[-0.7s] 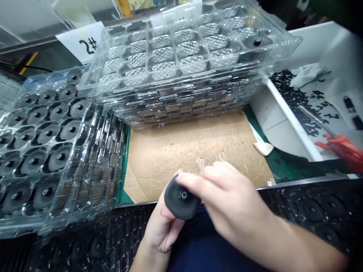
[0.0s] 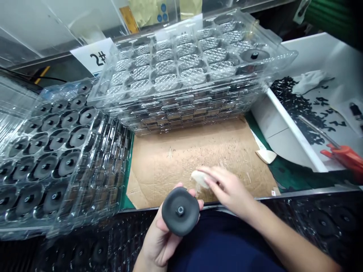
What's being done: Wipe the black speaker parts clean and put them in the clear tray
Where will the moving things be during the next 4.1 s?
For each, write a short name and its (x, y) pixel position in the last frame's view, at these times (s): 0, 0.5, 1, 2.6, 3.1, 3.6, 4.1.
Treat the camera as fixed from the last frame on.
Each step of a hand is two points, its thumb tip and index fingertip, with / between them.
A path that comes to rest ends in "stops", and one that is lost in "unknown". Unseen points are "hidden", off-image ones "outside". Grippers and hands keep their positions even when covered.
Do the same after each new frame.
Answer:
black round speaker part: (180, 212) (189, 200) (188, 196) hidden (190, 209) (195, 213) (179, 201)
white wedge sponge: (201, 178) (196, 207) (210, 179) (197, 177) (210, 195) (191, 225) (193, 226)
left hand: (162, 220)/(178, 189) (186, 200)/(187, 180) (173, 202)/(180, 177) unknown
right hand: (206, 180)/(194, 172) (223, 211)/(196, 208) (215, 180)/(204, 176) (212, 190)/(192, 182) (212, 198)/(202, 188) (231, 239)/(195, 236) (211, 241)/(191, 218)

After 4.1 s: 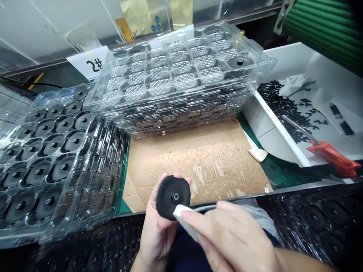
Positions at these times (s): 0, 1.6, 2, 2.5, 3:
black round speaker part: (174, 198) (183, 209) (174, 204) (172, 196) (169, 181)
white wedge sponge: (186, 220) (174, 168) (198, 183) (162, 189) (193, 168)
left hand: (173, 214)/(166, 179) (168, 217)/(184, 186) (157, 216)/(173, 182) (162, 200)/(167, 177) (160, 188)/(165, 168)
right hand: (203, 233)/(184, 212) (191, 181)/(172, 171) (209, 184)/(199, 175) (192, 189)/(172, 182) (197, 173)/(188, 164)

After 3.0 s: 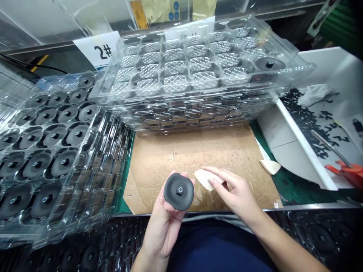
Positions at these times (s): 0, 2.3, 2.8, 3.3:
black round speaker part: (179, 191) (182, 208) (184, 230) (188, 235)
white wedge sponge: (206, 179) (196, 164) stops
left hand: (170, 200)/(173, 175) (197, 216)/(132, 197) (204, 243)/(130, 203) (207, 260)/(155, 188)

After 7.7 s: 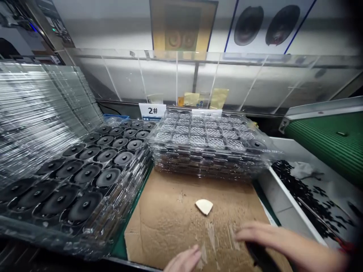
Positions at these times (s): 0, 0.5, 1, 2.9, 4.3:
black round speaker part: (261, 255) (212, 232) (182, 217) (211, 260) (179, 239)
white wedge sponge: (204, 206) (204, 206) (204, 207) (205, 223) (175, 226)

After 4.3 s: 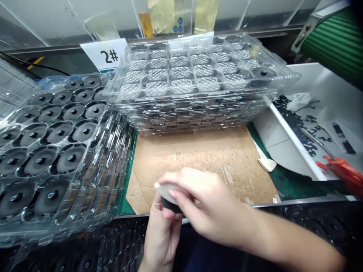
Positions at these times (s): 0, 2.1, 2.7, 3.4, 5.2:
black round speaker part: (172, 202) (197, 226) (177, 209) (168, 200) hidden
white wedge sponge: (167, 191) (175, 216) (199, 214) (199, 189) (180, 191)
left hand: (169, 206)/(168, 180) (180, 212)/(185, 185) (171, 220)/(170, 187) (169, 215)/(155, 186) unknown
right hand: (179, 204)/(161, 195) (209, 221)/(185, 229) (210, 207)/(187, 204) (198, 194)/(190, 187) (202, 199)/(181, 200)

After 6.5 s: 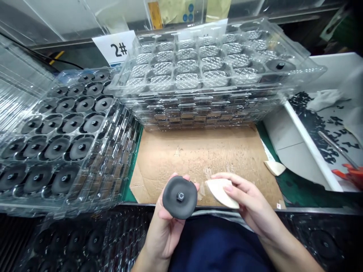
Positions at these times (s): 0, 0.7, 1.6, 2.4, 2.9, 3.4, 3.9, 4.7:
black round speaker part: (180, 197) (181, 197) (183, 224) (170, 212) (172, 199) (193, 198) (203, 187) (220, 206)
white wedge sponge: (222, 192) (165, 207) (158, 209) (188, 173) stops
left hand: (165, 208)/(175, 178) (177, 209)/(179, 183) (174, 202)/(198, 211) (153, 206)/(179, 198) (162, 209)/(158, 175) (185, 201)/(186, 185) (205, 194)/(190, 165) (231, 231)/(207, 175)
right hand: (221, 187)/(214, 179) (187, 216)/(167, 205) (174, 204)/(157, 209) (166, 204)/(160, 185) (196, 189)/(188, 182) (202, 214)/(191, 196) (220, 196)/(209, 185) (235, 222)/(230, 215)

